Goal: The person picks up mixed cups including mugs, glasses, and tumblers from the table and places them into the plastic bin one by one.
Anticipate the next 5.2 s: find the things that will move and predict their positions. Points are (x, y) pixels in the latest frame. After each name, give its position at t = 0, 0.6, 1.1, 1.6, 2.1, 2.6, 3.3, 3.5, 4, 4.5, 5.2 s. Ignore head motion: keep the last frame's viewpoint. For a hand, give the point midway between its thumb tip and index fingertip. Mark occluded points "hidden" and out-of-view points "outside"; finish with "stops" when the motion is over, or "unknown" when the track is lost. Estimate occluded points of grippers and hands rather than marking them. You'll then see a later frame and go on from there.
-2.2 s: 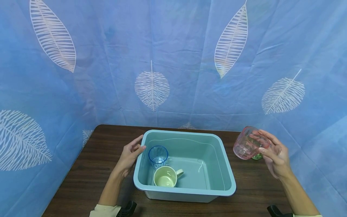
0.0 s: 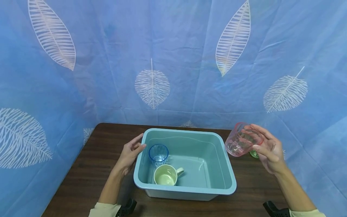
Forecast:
pink transparent tumbler: (243, 140) (240, 141) (233, 142) (230, 141) (223, 143) (219, 143) (216, 144) (216, 143) (210, 143) (205, 143) (200, 143)
right hand: (256, 134) (253, 136) (246, 136) (242, 136) (234, 138) (229, 137) (225, 139) (224, 139) (218, 138) (212, 137) (206, 139)

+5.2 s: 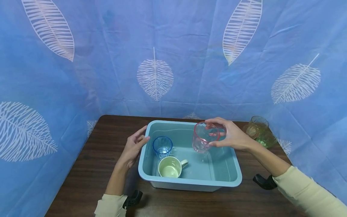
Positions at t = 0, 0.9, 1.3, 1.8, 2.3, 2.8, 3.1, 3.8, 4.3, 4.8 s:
pink transparent tumbler: (205, 137) (198, 138) (193, 140) (190, 142) (188, 143) (185, 143) (184, 144) (182, 149) stops
right hand: (211, 132) (203, 134) (199, 137) (195, 139) (193, 140) (191, 142) (190, 145) (189, 148) (191, 142) (195, 141)

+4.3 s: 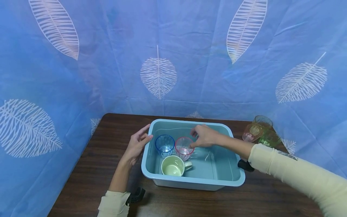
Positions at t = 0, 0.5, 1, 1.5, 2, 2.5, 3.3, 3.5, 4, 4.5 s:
right hand: (193, 141) (198, 140) (207, 137) (216, 132) (226, 126) (235, 124) (240, 125) (242, 126) (246, 128) (251, 130)

